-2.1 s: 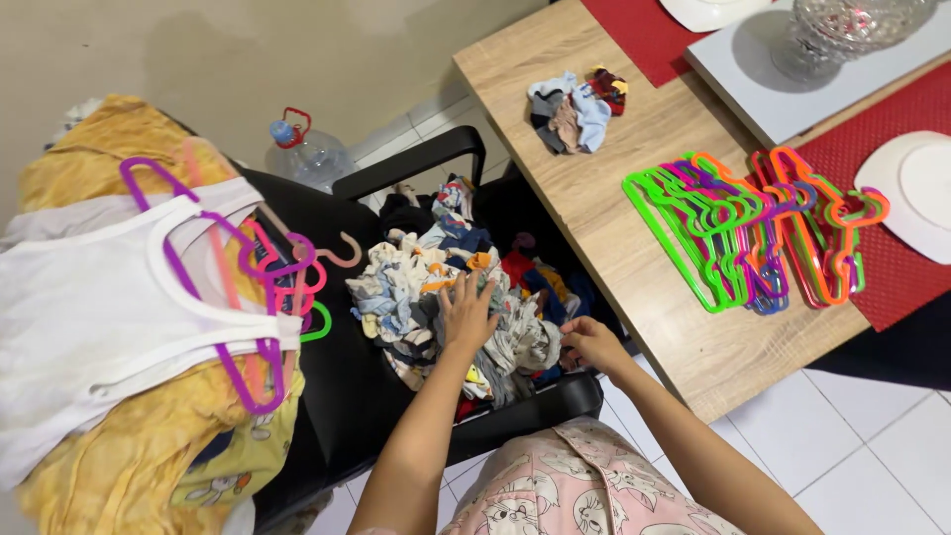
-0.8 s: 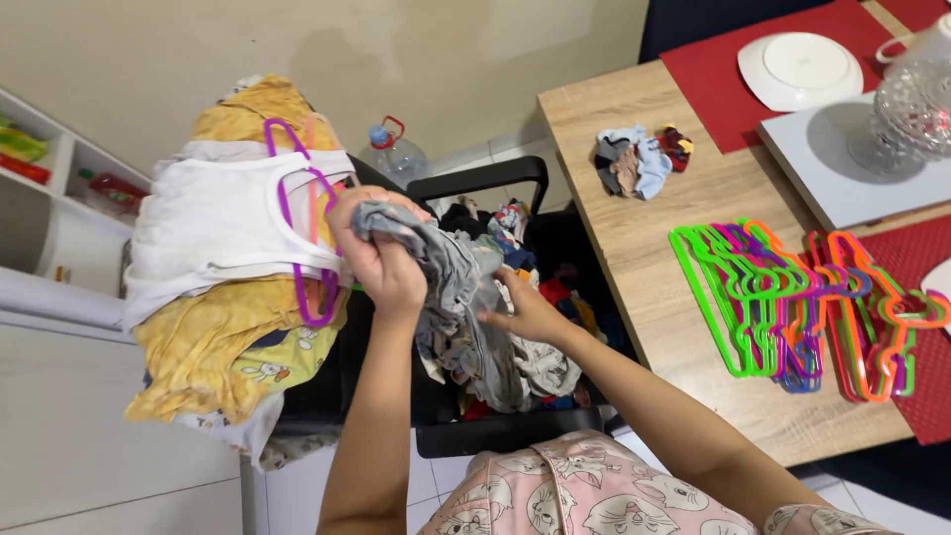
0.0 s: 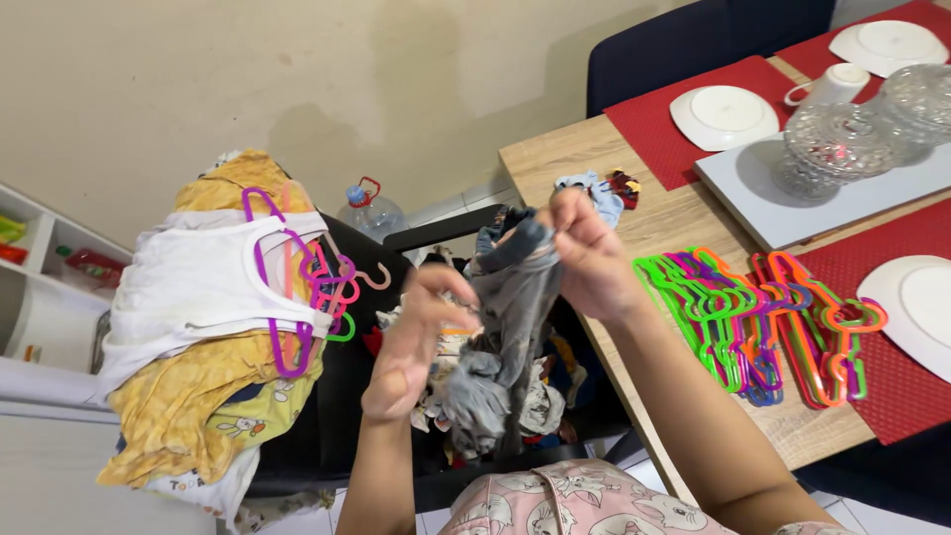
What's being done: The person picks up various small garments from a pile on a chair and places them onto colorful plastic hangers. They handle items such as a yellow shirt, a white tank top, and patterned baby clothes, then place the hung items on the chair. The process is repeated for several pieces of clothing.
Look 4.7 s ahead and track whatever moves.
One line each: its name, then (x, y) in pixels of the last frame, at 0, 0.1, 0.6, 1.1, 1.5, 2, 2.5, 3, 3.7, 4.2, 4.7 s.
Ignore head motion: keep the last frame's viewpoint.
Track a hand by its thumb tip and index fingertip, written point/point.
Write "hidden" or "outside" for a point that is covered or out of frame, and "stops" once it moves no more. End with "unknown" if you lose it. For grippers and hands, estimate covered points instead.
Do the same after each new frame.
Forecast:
grey patterned pants with dark waistband: (505, 320) (528, 322) (582, 312) (598, 329) (579, 378) (574, 373) (572, 361) (537, 353) (533, 313) (96, 423) outside
green plastic hanger: hidden hidden hidden hidden hidden (682, 312) (700, 226) (554, 291) (543, 214) (138, 202) outside
left hand: (420, 372)/(467, 325) (465, 307)/(462, 241) (540, 242)/(543, 238) (533, 278)/(516, 290) (522, 361)/(532, 325) (536, 349)/(542, 319) (541, 300)/(552, 270) (448, 293)/(462, 273) (397, 329)/(403, 312) outside outside
right hand: (557, 235)/(565, 221) (593, 233)/(594, 213) (674, 292)/(675, 238) (667, 265)/(687, 276) (623, 366)/(626, 363) (708, 340)/(716, 335) (674, 279)/(650, 291) (628, 297)/(621, 291) (607, 163)/(623, 142) unknown

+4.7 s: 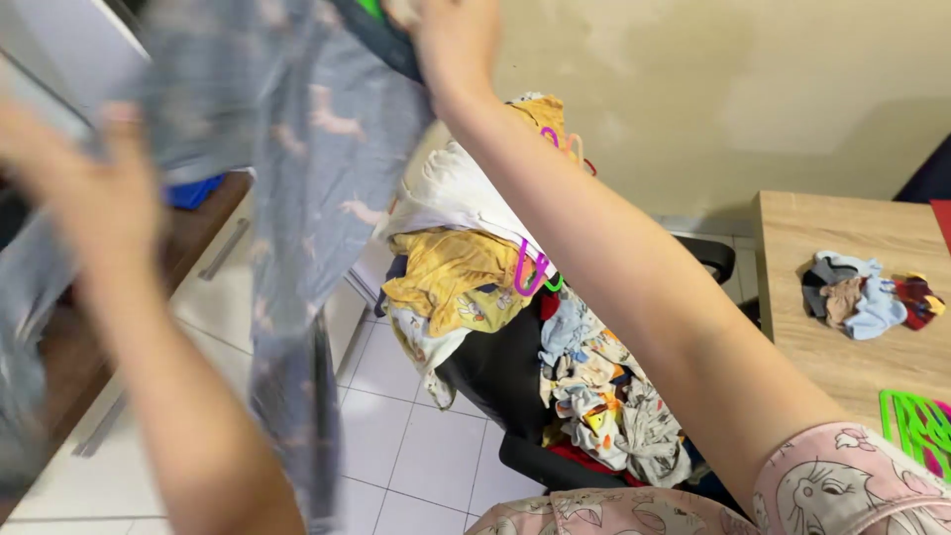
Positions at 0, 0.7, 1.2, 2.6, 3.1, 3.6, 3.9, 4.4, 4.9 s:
grey patterned pants with dark waistband: (282, 149) (477, 142) (482, 169) stops
green plastic hanger: (371, 9) (550, 183) stops
white animal-print shirt with orange collar: (594, 383) (594, 383) (594, 383) (676, 294) (773, 373) (874, 433) (820, 432) (755, 392) (806, 393)
left hand: (133, 124)/(39, 94) (490, 210)/(482, 176) (615, 385)/(629, 368) (672, 247)/(657, 209) (781, 355)/(786, 330) (796, 357)/(880, 319) (823, 374)/(848, 347) (787, 356)/(792, 316) (744, 322)/(747, 301)
right hand: outside (640, 262)/(635, 265) (657, 447)/(649, 442) (724, 341)/(714, 334) (832, 337)/(844, 295) (945, 368)/(941, 343) (898, 382)/(913, 357) (800, 375)/(825, 367) (888, 366)/(876, 362)

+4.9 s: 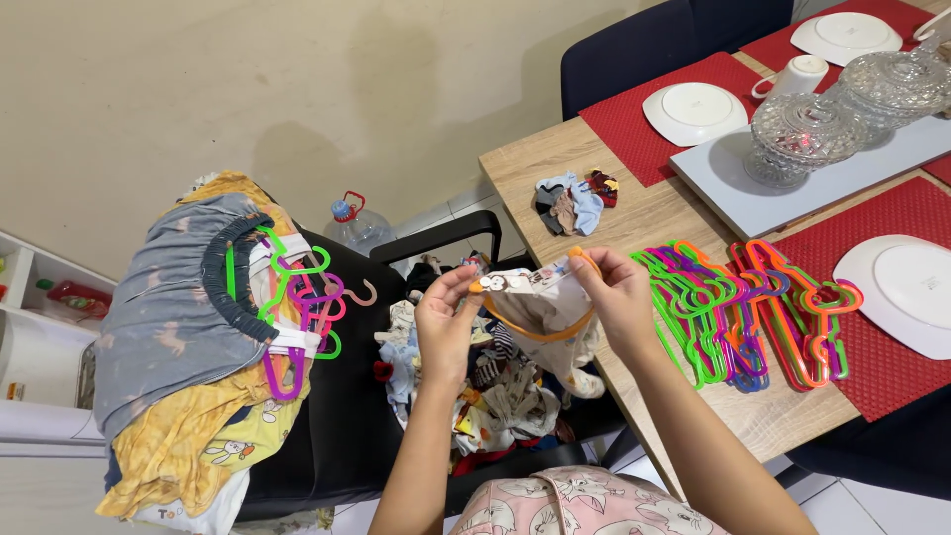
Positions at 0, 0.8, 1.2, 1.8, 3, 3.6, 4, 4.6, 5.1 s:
white animal-print shirt with orange collar: (542, 315) (583, 354) (565, 350) (578, 371) (506, 326) (510, 345) (503, 304) (522, 315) (527, 314)
green plastic hanger: hidden hidden hidden hidden (639, 262) (561, 294) (559, 284) (572, 236) (507, 257)
left hand: (482, 289)/(476, 272) (552, 306)/(554, 280) (553, 308)/(554, 291) (569, 308)/(567, 296) (487, 263)/(483, 254) (485, 264)/(483, 251) (542, 285)/(544, 260) (510, 241)/(502, 220) (448, 275)/(444, 248)
right hand: (573, 261)/(570, 261) (572, 315)/(566, 295) (569, 316)/(580, 299) (579, 299)/(585, 293) (672, 293)/(659, 293) (615, 316)/(613, 326) (573, 302)/(568, 307) (603, 272)/(608, 264) (636, 292)/(642, 281)

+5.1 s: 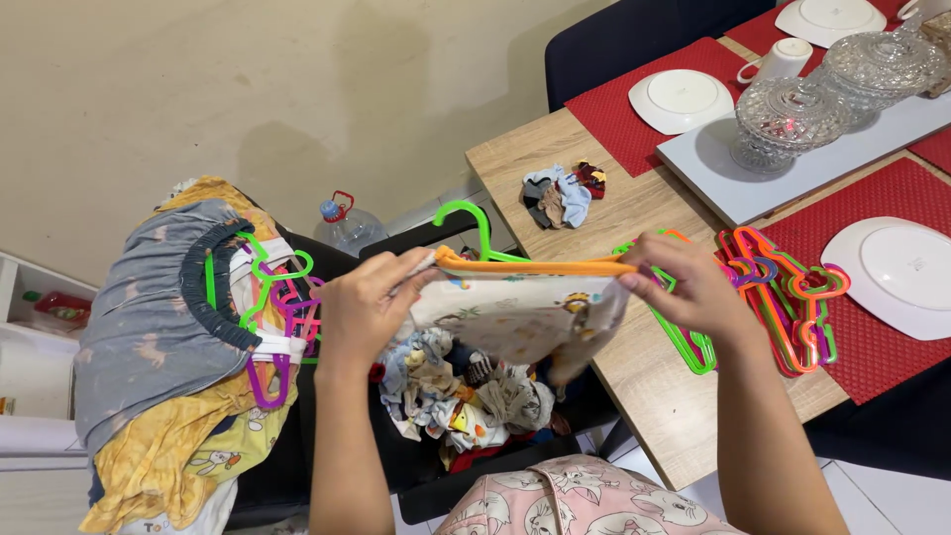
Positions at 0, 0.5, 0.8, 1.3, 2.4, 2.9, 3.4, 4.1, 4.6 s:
white animal-print shirt with orange collar: (513, 309) (521, 346) (534, 367) outside (184, 326) stops
green plastic hanger: (490, 253) (567, 277) (493, 321) outside (289, 262) stops
off-white baby garment with small prints: (519, 398) (519, 398) (519, 398) (519, 398) (519, 398) (519, 398) (478, 350) (338, 280) (475, 281)
left hand: (429, 274)/(424, 246) (449, 306)/(440, 290) (452, 371)/(434, 359) outside (448, 368)/(442, 350) (503, 394)/(501, 369) (442, 328)/(444, 338) (233, 249)/(268, 212) (298, 220)/(309, 217)
right hand: (619, 283)/(625, 272) (559, 282)/(554, 278) (502, 305)/(502, 289) outside (509, 324)/(509, 312) (555, 342)/(552, 335) (553, 340)/(550, 337) (457, 360)/(446, 332) (591, 192)/(591, 177)

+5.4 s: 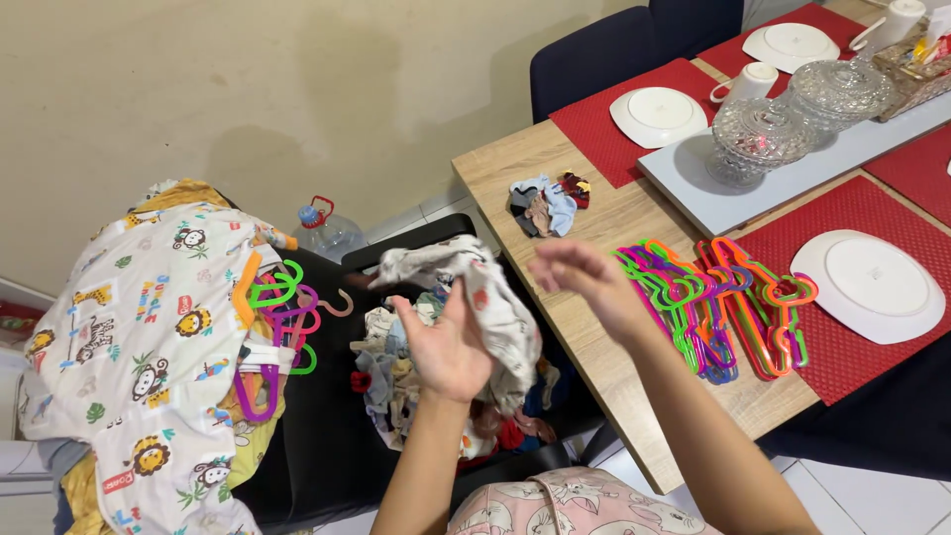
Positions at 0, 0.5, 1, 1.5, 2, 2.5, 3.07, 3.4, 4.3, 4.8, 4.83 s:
off-white baby garment with small prints: (483, 305) (459, 293) (487, 311) (532, 356) (554, 331) (515, 322) (517, 336) (500, 337) (517, 313) (467, 360) (465, 359)
left hand: (392, 296)/(476, 259) (324, 277)/(391, 208) (405, 267)/(386, 252) (494, 300)/(505, 304) (546, 339)/(550, 314) (454, 311)/(505, 269) (489, 287)/(481, 287) (466, 278)/(465, 284) (456, 300)/(466, 302) (393, 316)/(408, 317) (386, 317)/(402, 316)
right hand: (554, 271)/(538, 253) (474, 360)/(480, 313) (554, 267)/(542, 256) (548, 322)/(527, 285) (574, 269)/(579, 238) (558, 286)/(546, 256) (529, 304)/(537, 284) (522, 308)/(521, 280) (592, 195)/(610, 176) (515, 335)/(511, 326) (518, 330)/(515, 321)

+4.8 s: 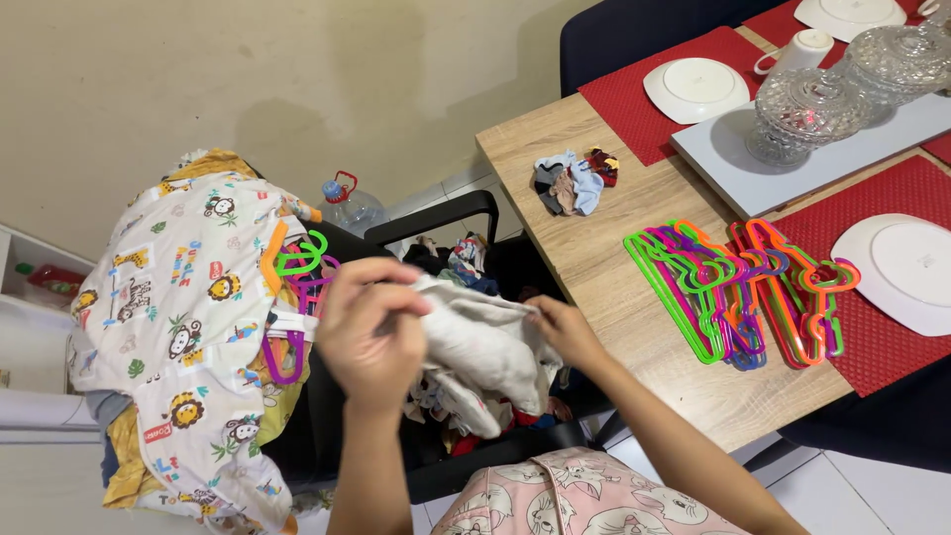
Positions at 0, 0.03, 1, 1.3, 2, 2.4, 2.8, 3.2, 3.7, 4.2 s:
off-white baby garment with small prints: (478, 345) (476, 344) (530, 332) (531, 334) (539, 342) (549, 350) (550, 352) (562, 349) (552, 344) (545, 336)
left hand: (403, 301)/(418, 302) (396, 302)/(412, 301) (513, 293)/(530, 279) (489, 276)/(496, 271) (517, 304)/(516, 290) (540, 316)/(527, 294) (515, 325)/(516, 308) (533, 324)/(550, 319) (522, 308)/(532, 299) (524, 303)/(524, 288)
right hand: (529, 320)/(525, 310) (531, 314)/(529, 306) (537, 298)/(523, 256) (537, 300)/(542, 289) (555, 320)/(537, 308) (560, 302)/(566, 293) (554, 329)/(564, 310) (580, 315)/(570, 300) (553, 312)/(555, 288) (577, 295)/(555, 275)

